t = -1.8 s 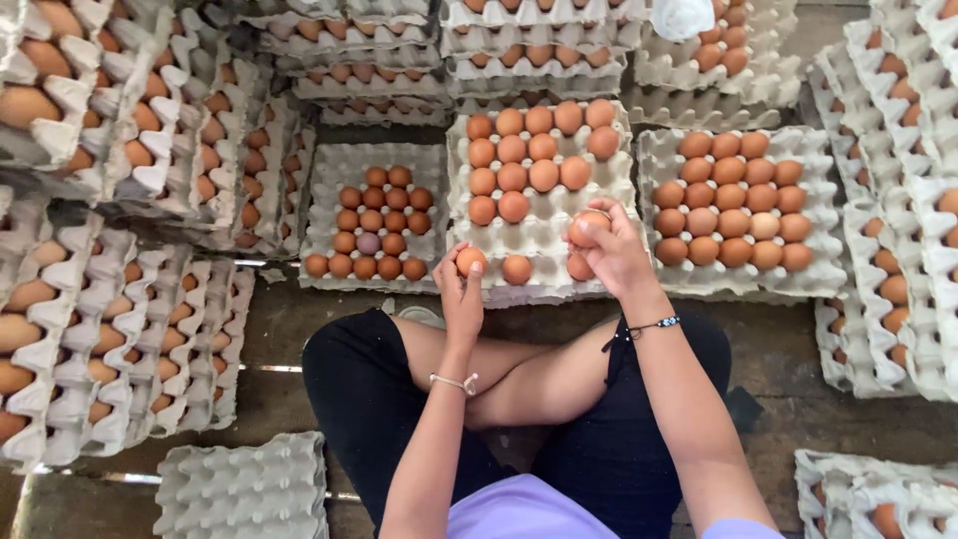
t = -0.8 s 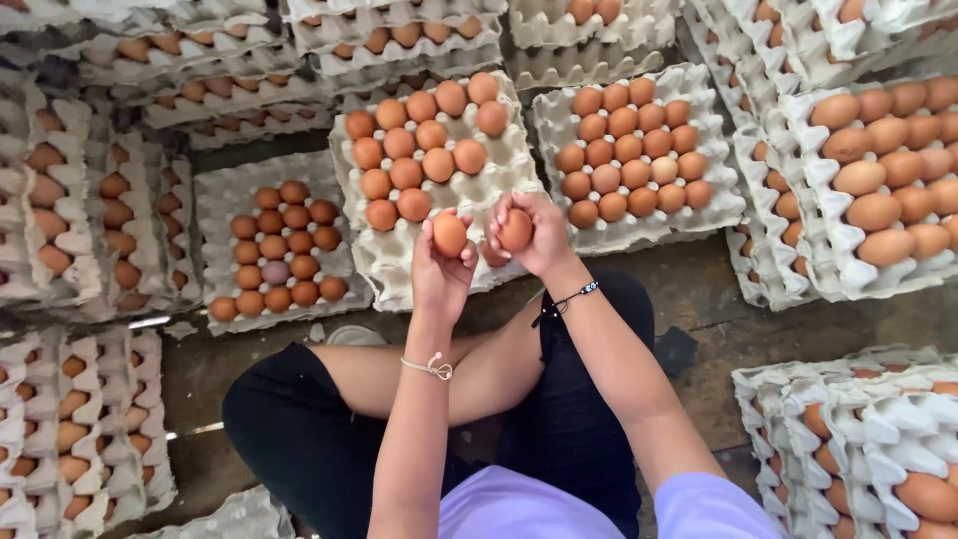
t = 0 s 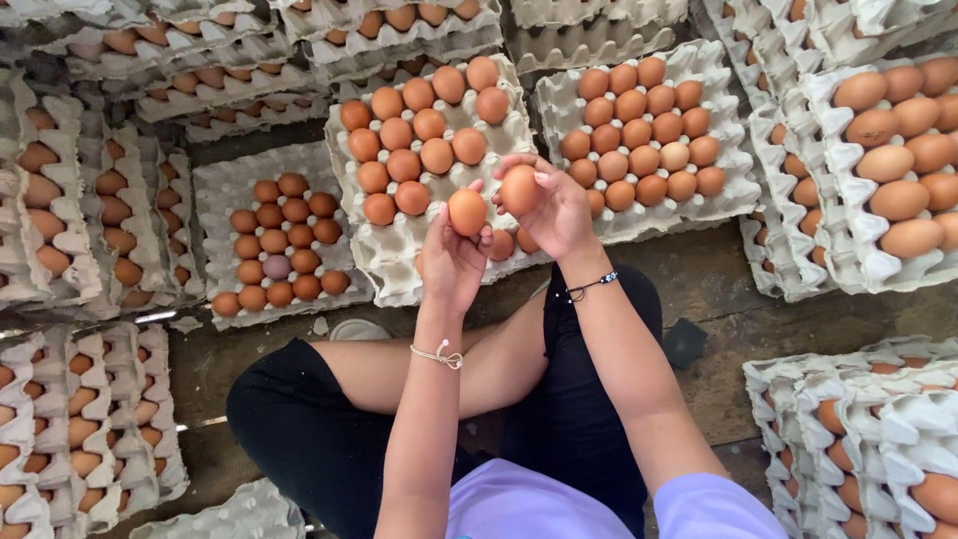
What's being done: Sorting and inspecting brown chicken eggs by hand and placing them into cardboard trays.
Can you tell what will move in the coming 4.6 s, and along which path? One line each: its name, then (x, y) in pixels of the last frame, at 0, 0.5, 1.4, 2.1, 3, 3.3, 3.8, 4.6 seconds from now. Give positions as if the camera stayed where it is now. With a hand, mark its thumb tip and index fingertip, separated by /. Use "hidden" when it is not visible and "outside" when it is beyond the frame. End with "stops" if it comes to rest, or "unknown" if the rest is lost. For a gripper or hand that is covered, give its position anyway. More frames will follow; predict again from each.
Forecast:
brown egg: (467, 211) (459, 212) (466, 205) (391, 261) (433, 243) (390, 255) (384, 250) (415, 280)
brown egg: (521, 189) (541, 153) (573, 110) (561, 112) stops
brown egg: (498, 244) (498, 244) (498, 244) (501, 247) (480, 219) (527, 133) (570, 72) (543, 89)
left hand: (439, 201)/(473, 186) (436, 207)/(465, 195) (440, 203)/(468, 187) (376, 256)/(377, 238) (402, 231)/(442, 218) (367, 248)/(390, 232) (363, 243)/(382, 228) (441, 267)/(424, 251)
right hand: (537, 171)/(508, 156) (553, 142)/(541, 128) (562, 114)/(567, 100) (506, 267)/(498, 228) (493, 218)/(456, 197) (529, 138)/(523, 111) (566, 80)/(571, 68) (479, 166)/(461, 118)

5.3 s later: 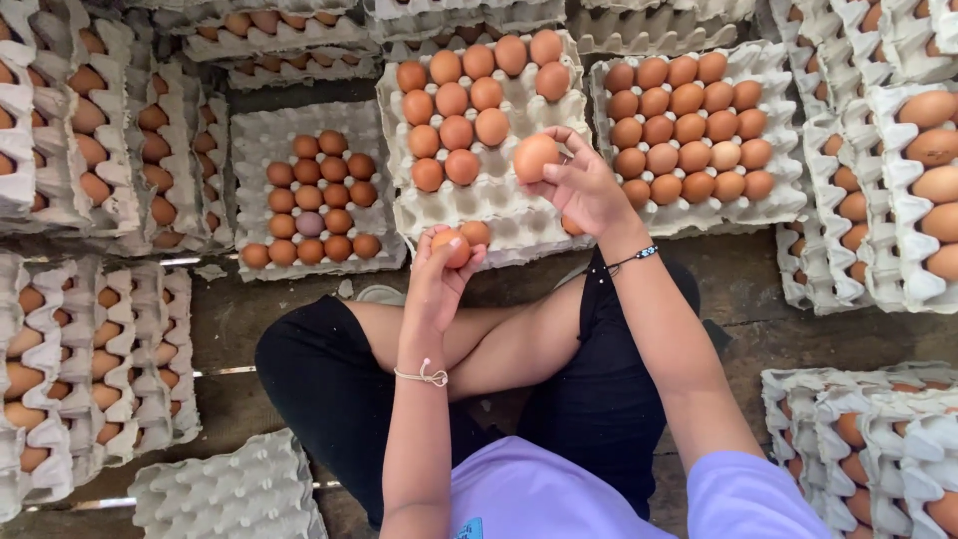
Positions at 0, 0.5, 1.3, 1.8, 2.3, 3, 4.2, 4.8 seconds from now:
brown egg: (451, 249) (463, 237) (466, 238) (423, 245) (417, 244) (419, 241) (404, 202) (407, 190)
brown egg: (536, 157) (546, 185) (534, 200) (565, 186) (524, 174) (458, 155) hidden hidden
brown egg: (428, 174) (428, 174) (428, 174) (428, 174) (428, 174) (426, 163) (770, 73) (757, 37)
left hand: (455, 241)/(447, 228) (438, 225)/(455, 222) (447, 224)/(468, 215) (408, 230)/(416, 220) (403, 230)/(405, 220) (406, 228)/(409, 219) (404, 195)/(397, 177) (406, 184)/(396, 166)
right hand: (547, 167)/(545, 133) (567, 155)/(532, 159) (544, 193)/(523, 174) (555, 153)/(557, 157) (440, 180)/(444, 152) (434, 188)/(427, 135) (756, 96)/(776, 62) (763, 51)/(761, 29)

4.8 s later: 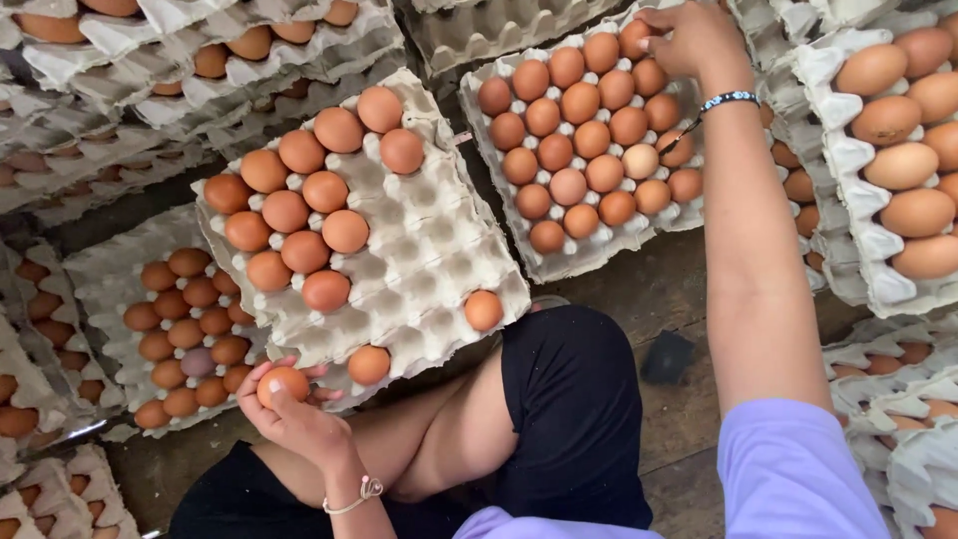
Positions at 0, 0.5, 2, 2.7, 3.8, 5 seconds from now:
brown egg: hidden hidden (707, 111) (725, 120) (685, 115) (683, 130)
right hand: (653, 44)/(644, 17) (684, 18)/(678, 33) (715, 123)/(706, 89) (739, 82)/(729, 88) (677, 126)/(692, 77) (543, 262)/(527, 235)

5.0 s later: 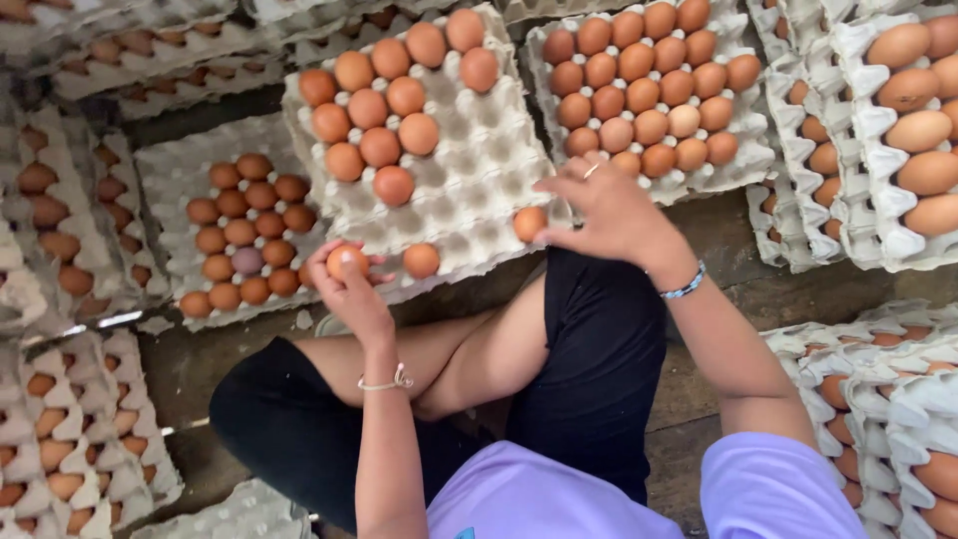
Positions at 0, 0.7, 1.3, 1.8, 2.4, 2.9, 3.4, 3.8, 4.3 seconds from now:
brown egg: (347, 265) (354, 279) (370, 292) (401, 279) (452, 241) (448, 238) (400, 248) stops
brown egg: (530, 223) (536, 216) (574, 249) (609, 280) hidden hidden hidden (511, 102) (675, 165)
brown egg: (421, 260) (421, 260) (433, 253) (589, 238) (734, 125) (742, 120) (749, 124) stops
brown egg: (479, 69) (479, 69) (479, 69) (479, 69) (479, 69) (479, 69) (468, 55) (468, 61) (636, 137)
left hand: (335, 248)/(334, 235) (333, 265)/(345, 251) (344, 270)/(366, 262) (371, 253)/(395, 249) (423, 224)/(441, 221) (420, 222)/(438, 218) (382, 236)/(392, 226) (381, 233)/(395, 224) (374, 237)/(390, 228)
right hand: (596, 169)/(588, 139) (527, 248)/(515, 201) (434, 276)/(423, 241) (606, 243)/(581, 204) (725, 142)/(754, 117) (750, 116)/(761, 90) (469, 70)/(495, 36) (474, 74)/(477, 36) (643, 165)/(654, 107)

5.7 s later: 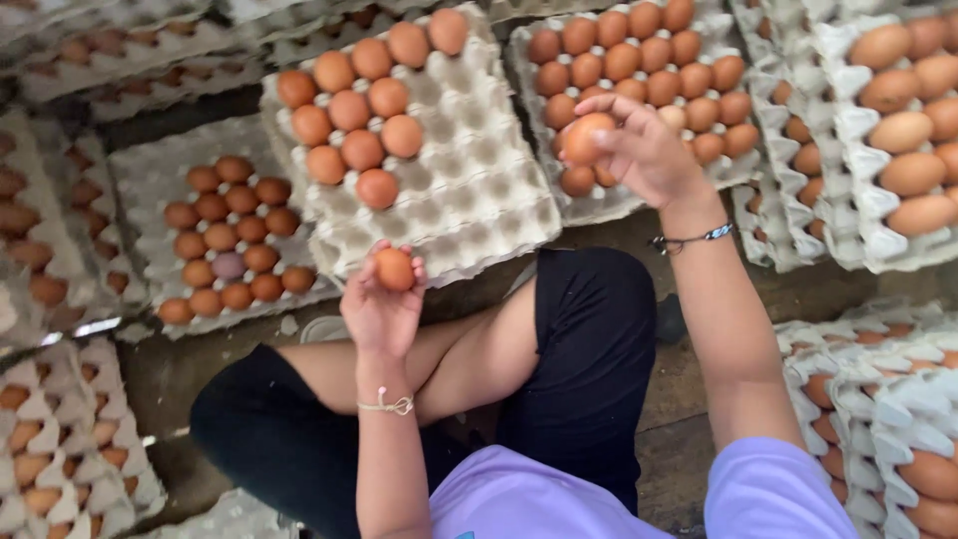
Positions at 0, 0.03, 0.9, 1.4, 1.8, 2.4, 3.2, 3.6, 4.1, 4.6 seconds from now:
brown egg: (394, 269) (392, 270) (175, 294) (190, 275) (193, 276) (186, 265) stops
brown egg: (587, 139) (570, 146) (228, 246) (179, 251) (184, 251) (178, 237) stops
brown egg: (326, 165) (326, 165) (326, 165) (326, 165) (326, 165) (326, 165) (315, 194) (344, 200) (468, 178) (514, 133)
brown egg: (388, 96) (388, 96) (388, 96) (388, 96) (388, 96) (388, 96) (395, 97) (396, 110) (593, 140) outside
left hand: (372, 264)/(383, 243) (371, 266)/(381, 243) (192, 290)/(158, 283) (208, 285)/(179, 270) (210, 283)/(178, 270) (288, 205)/(271, 193) (283, 197)/(313, 163) (315, 196)/(335, 173) (444, 147)/(482, 146) (497, 123)/(522, 100)
right hand: (600, 139)/(583, 109) (581, 145)/(564, 118) (218, 246)/(219, 224) (193, 249)/(170, 242) (199, 253)/(184, 247) (416, 144)/(412, 143) (391, 107)/(401, 76) (416, 104)/(396, 85) (595, 132)/(587, 116) outside

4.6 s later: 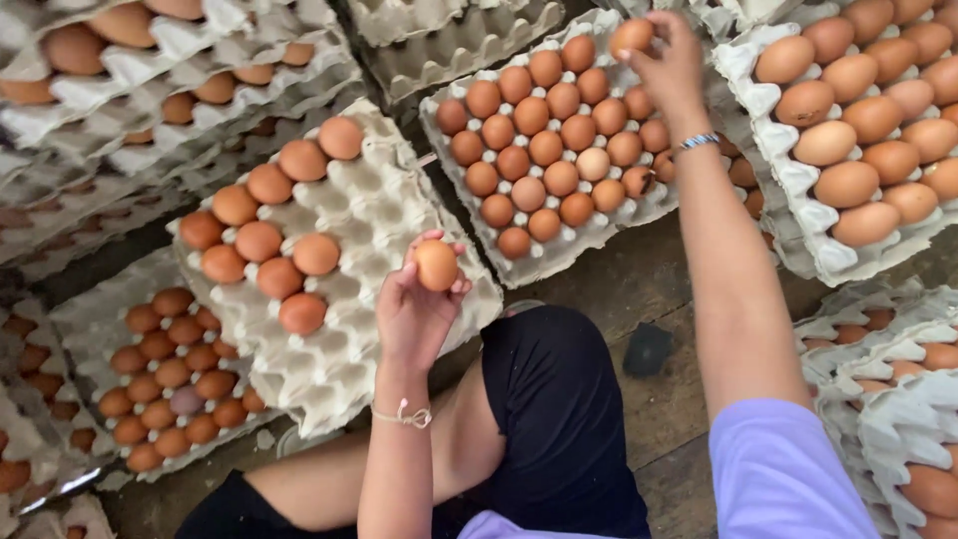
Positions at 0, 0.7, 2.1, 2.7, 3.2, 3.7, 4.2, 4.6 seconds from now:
brown egg: (436, 265) (487, 229) (628, 69) hidden hidden hidden hidden hidden
left hand: (412, 267)/(436, 232) (505, 235)/(479, 197) (520, 212)/(509, 184) (526, 245)/(521, 218) outside outside outside outside
right hand: (627, 57)/(647, 15) (594, 66)/(591, 76) (620, 71)/(650, 29) (600, 80)/(618, 36) (268, 288)/(224, 231) outside outside/(295, 522) outside

